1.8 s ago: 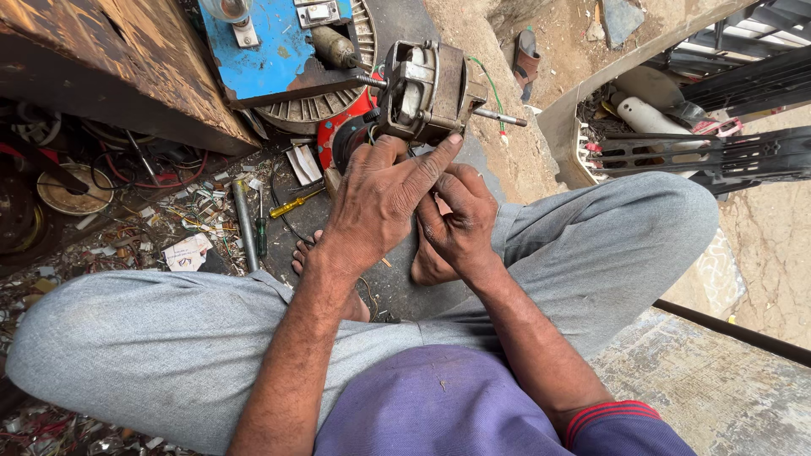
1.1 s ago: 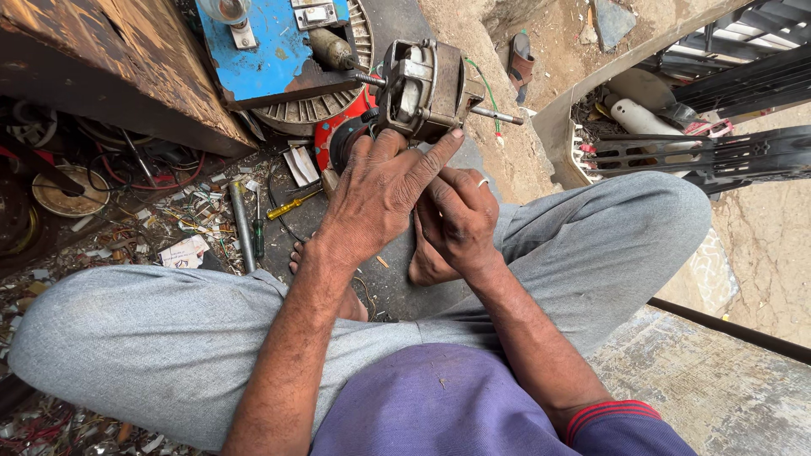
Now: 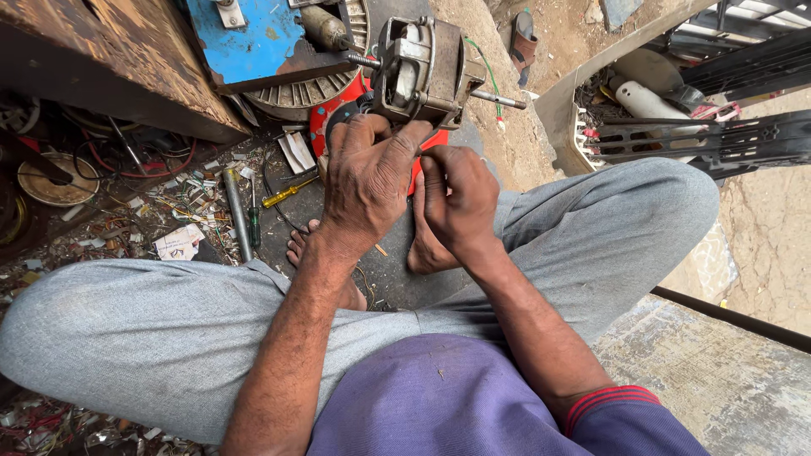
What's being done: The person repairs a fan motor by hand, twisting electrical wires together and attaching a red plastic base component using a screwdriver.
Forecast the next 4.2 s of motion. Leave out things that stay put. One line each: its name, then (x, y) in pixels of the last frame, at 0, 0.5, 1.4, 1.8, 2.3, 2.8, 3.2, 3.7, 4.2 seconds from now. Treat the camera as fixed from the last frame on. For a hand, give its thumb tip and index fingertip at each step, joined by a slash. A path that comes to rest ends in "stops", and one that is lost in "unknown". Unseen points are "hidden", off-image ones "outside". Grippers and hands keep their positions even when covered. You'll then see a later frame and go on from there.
bunch of thin coloured electrical wires: (419, 152) (416, 157) (384, 144) stops
left hand: (414, 157)/(425, 122) (411, 167)/(420, 126) (311, 143)/(302, 143) (381, 175)/(374, 181) (364, 165)/(367, 163) (382, 176)/(385, 182) (390, 169)/(394, 168) (380, 170)/(379, 166) (352, 161)/(350, 150)
right hand: (425, 162)/(432, 159) (420, 167)/(427, 160) (429, 149)/(429, 163) (415, 179)/(405, 168) (417, 163)/(410, 169) (420, 161)/(416, 168) (401, 175)/(395, 168) (412, 161)/(405, 156) (440, 148)/(442, 151)

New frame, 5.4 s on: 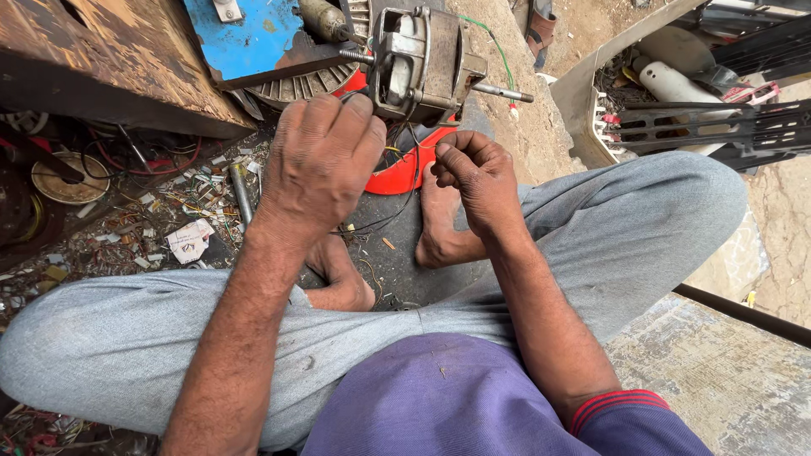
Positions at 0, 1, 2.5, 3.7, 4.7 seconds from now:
metal fan motor with shaft: (422, 66) (417, 88) (412, 83) (418, 73) (419, 71)
bunch of thin coloured electrical wires: (405, 139) (423, 170) (422, 158) (393, 151) (418, 150)
left hand: (370, 140)/(370, 121) (410, 180)/(413, 166) (402, 165)/(408, 160) (417, 166)/(413, 160) (418, 162)/(421, 153)
right hand: (442, 148)/(439, 154) (444, 154)/(444, 155) (437, 163)/(444, 150) (435, 160)/(438, 150) (438, 153)/(433, 168)

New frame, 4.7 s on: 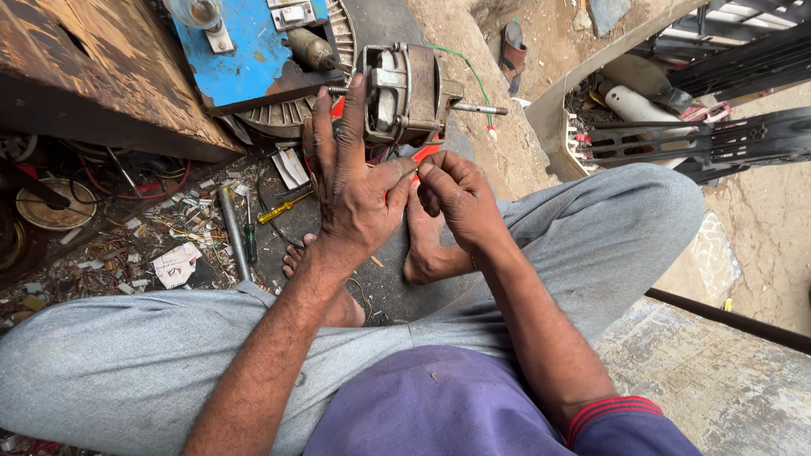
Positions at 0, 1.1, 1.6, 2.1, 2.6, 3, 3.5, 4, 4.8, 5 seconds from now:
bunch of thin coloured electrical wires: (408, 165) (404, 159) (406, 165) (400, 158) (382, 148) (354, 157) (366, 161) stops
left hand: (408, 176)/(411, 168) (408, 175)/(409, 165) (405, 166)/(409, 163) (406, 158)/(405, 165) (403, 170)/(404, 151) (309, 167)/(313, 150) (340, 188)/(335, 177) (356, 201)/(358, 193) (328, 177)/(339, 152) (354, 180)/(351, 170)
right hand: (426, 167)/(422, 182) (423, 169)/(424, 185) (422, 183)/(426, 171) (419, 177)/(422, 162) (432, 161)/(425, 179) (418, 183)/(426, 171) (383, 206)/(386, 203) (393, 185)/(382, 186) (390, 178)/(387, 178) (391, 178)/(384, 177)

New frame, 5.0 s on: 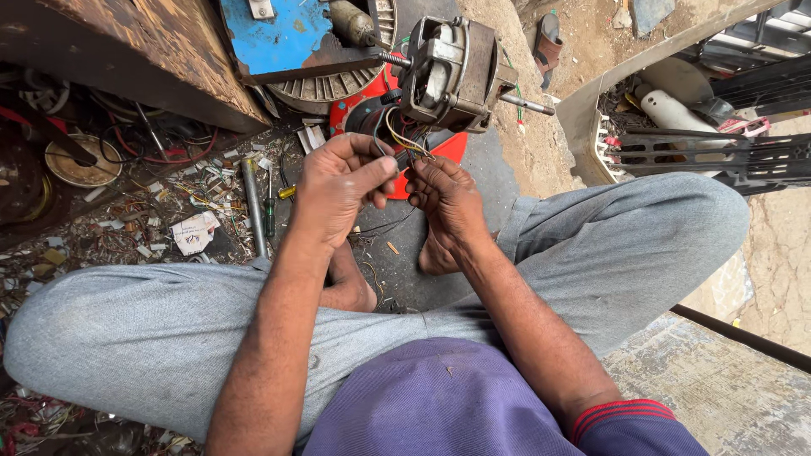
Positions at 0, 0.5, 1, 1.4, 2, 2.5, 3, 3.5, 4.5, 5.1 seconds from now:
bunch of thin coloured electrical wires: (403, 139) (404, 142) (407, 144) (405, 145) (405, 143) (405, 141) (409, 132) (429, 201) (402, 134) (402, 139)
left hand: (389, 163)/(387, 153) (400, 151)/(396, 148) (404, 149)/(392, 139) (402, 155)/(386, 137) (399, 154)/(384, 136) (401, 153)/(384, 136) (401, 143)/(386, 126) (429, 213)/(421, 193) (382, 162)/(379, 125) (352, 144)/(348, 129)
right hand: (423, 165)/(416, 163) (406, 169)/(404, 166) (414, 162)/(409, 168) (419, 163)/(412, 173) (409, 172)/(419, 164) (404, 179)/(417, 163) (430, 158)/(408, 168) (441, 218)/(433, 223) (501, 152)/(498, 122) (558, 103)/(543, 99)

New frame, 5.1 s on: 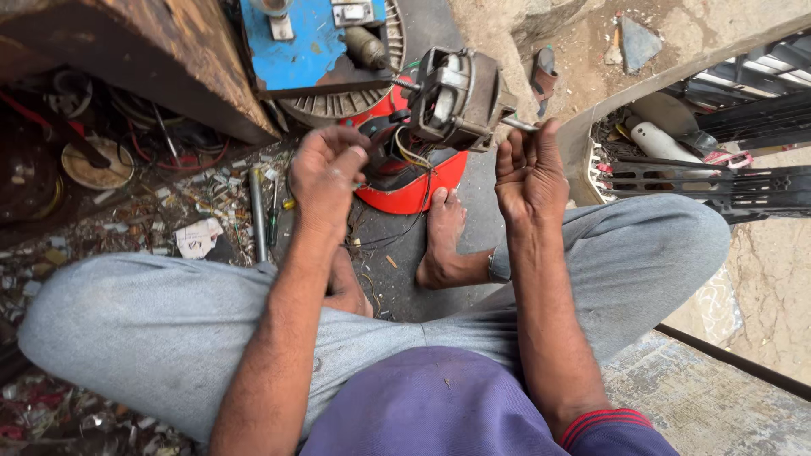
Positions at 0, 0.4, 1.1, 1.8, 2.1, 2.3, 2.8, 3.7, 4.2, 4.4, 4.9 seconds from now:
left hand: (366, 156)/(363, 142) (422, 185)/(431, 182) (403, 175)/(405, 171) (419, 189)/(417, 188) (418, 177)/(420, 179) (409, 172)/(409, 176) (402, 178)/(390, 179) (418, 195)/(417, 192) (420, 186)/(418, 173) (440, 193)/(434, 170) (443, 188)/(427, 173)
right hand: (552, 126)/(538, 123) (442, 184)/(444, 172) (467, 157)/(466, 161) (442, 190)/(448, 181) (430, 181)/(433, 164) (431, 175)/(434, 164) (439, 171)/(441, 167) (450, 180)/(447, 173) (438, 180)/(438, 178) (440, 181)/(440, 179) (450, 172)/(453, 169)

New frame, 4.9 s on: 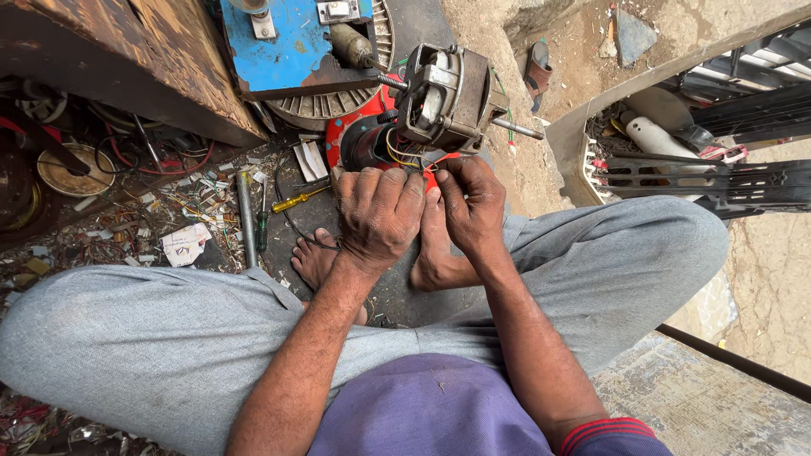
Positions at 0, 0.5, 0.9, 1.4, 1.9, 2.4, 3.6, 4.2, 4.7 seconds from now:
left hand: (434, 190)/(416, 175) (429, 187)/(418, 175) (432, 209)/(407, 205) (359, 183)/(356, 177) (390, 166)/(391, 165) (386, 159)/(381, 155) (296, 144)/(276, 109) (262, 151)/(251, 138) (286, 181)/(274, 168)
right hand: (441, 172)/(444, 169) (456, 159)/(461, 169) (481, 167)/(492, 139) (535, 131)/(534, 116) (453, 178)/(455, 155) (458, 171)/(459, 161) (557, 140)/(555, 105) (547, 128)/(546, 105) (586, 134)/(522, 123)

